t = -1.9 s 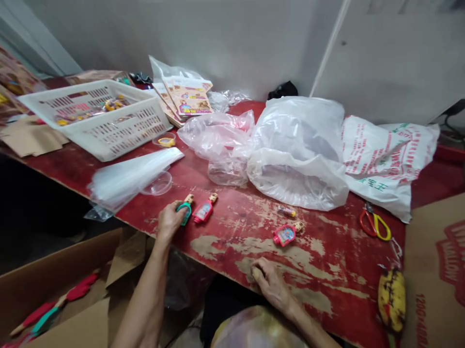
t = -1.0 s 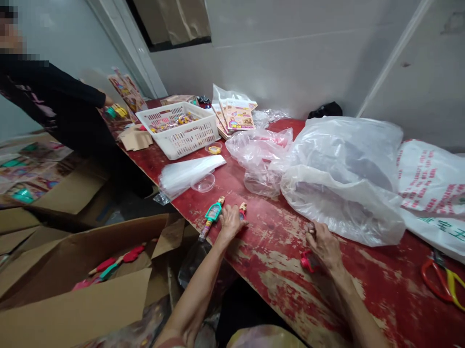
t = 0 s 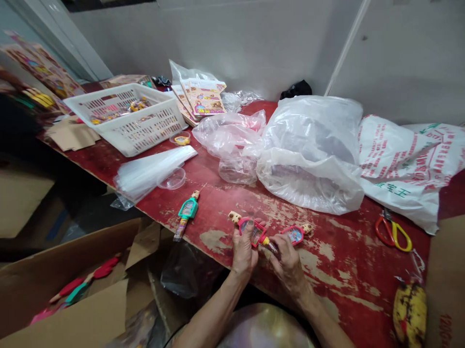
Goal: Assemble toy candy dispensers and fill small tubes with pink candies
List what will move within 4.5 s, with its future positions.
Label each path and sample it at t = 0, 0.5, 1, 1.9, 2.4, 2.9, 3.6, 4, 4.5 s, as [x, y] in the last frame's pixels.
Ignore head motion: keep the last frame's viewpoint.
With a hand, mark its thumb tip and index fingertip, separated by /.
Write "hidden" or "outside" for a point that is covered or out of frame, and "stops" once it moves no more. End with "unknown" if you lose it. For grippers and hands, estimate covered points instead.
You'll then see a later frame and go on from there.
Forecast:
red toy candy dispenser: [251, 231] [252, 232] [253, 236] [250, 234] [253, 237] [251, 240] [203, 224] [206, 221] [206, 221]
red toy candy dispenser: [294, 235] [294, 235] [294, 235] [294, 235] [294, 235] [294, 235] [294, 235] [300, 236] [265, 228]
candy tube with yellow cap: [272, 246] [272, 250] [272, 253] [268, 253] [271, 255] [269, 260] [280, 268] [281, 263] [282, 257]
left hand: [253, 221]/[249, 219] [255, 222]/[251, 221] [256, 226]/[252, 224] [252, 225]/[249, 225] [255, 227]/[252, 227] [252, 231]/[248, 230] [231, 212]/[227, 206] [305, 240]/[306, 242] [276, 221]/[267, 218]
right hand: [268, 248]/[267, 241] [268, 244]/[265, 251] [266, 250]/[266, 253] [264, 257]/[263, 253] [265, 257]/[268, 252] [263, 259]/[265, 257] [275, 266]/[272, 256] [276, 269]/[274, 261] [279, 259]/[278, 249]

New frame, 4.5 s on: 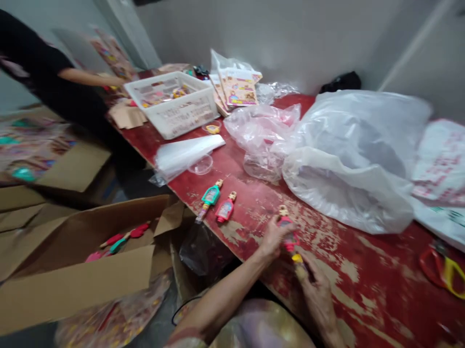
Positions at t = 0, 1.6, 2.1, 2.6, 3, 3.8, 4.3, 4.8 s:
red toy candy dispenser: [287, 230] [275, 239] [275, 235] [274, 231] [275, 228] [272, 229] [273, 231] [266, 230]
candy tube with yellow cap: [300, 264] hidden hidden [292, 256] [295, 257] [293, 257] [286, 257] [276, 257]
left hand: [300, 226]/[290, 220] [279, 233]/[270, 226] unknown

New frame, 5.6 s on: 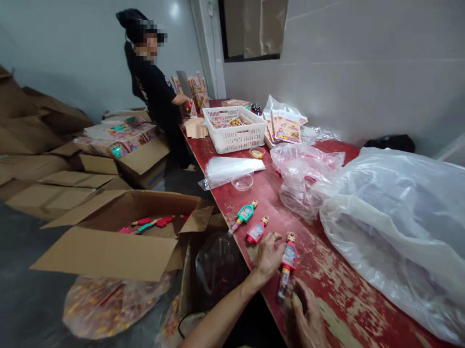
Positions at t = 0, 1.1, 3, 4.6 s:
green toy candy dispenser: [246, 213] [240, 212] [309, 275] [244, 212]
red toy candy dispenser: [256, 232] [256, 232] [256, 232] [302, 278]
candy tube with yellow cap: [235, 227] [242, 240] [322, 334] [319, 326]
left hand: [283, 243]/[285, 239] [251, 222]/[243, 214] [316, 270]/[306, 254] [311, 265]/[299, 257]
right hand: [294, 295]/[294, 282] [298, 293]/[291, 287] [317, 327]/[319, 322] [323, 325]/[321, 318]

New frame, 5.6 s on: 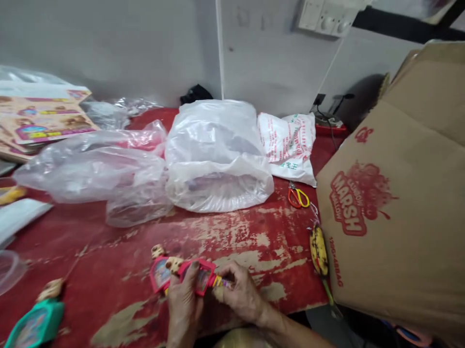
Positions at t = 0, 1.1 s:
candy tube with yellow cap: [224, 283] [221, 293]
right hand: [213, 292]/[217, 281] [215, 284]/[218, 301]

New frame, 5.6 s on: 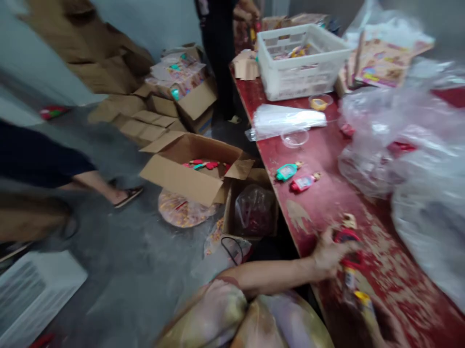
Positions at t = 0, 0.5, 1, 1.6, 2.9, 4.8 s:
red toy candy dispenser: [349, 246] [351, 246] [360, 259] [371, 255] [372, 257] [360, 261]
candy tube with yellow cap: [349, 279] [356, 283] [361, 296] [362, 295] [378, 301] [366, 302]
candy tube with yellow cap: hidden [365, 306] [387, 311] [397, 309] stops
left hand: [367, 248]/[346, 235] [364, 245]/[347, 237] [373, 256]/[353, 241] [388, 256]/[368, 247] [391, 257]/[373, 247] [376, 265]/[356, 249]

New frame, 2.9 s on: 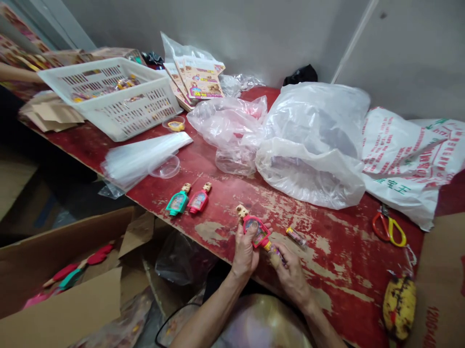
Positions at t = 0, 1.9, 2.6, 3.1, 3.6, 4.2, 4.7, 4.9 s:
left hand: [259, 222]/[255, 220] [258, 234]/[252, 229] [260, 235]/[255, 230] [255, 229]/[250, 227] [261, 229]/[256, 225] [265, 229]/[259, 225] [261, 226]/[255, 222] [262, 226]/[256, 223]
right hand: [271, 252]/[266, 248] [271, 254]/[277, 250] unknown

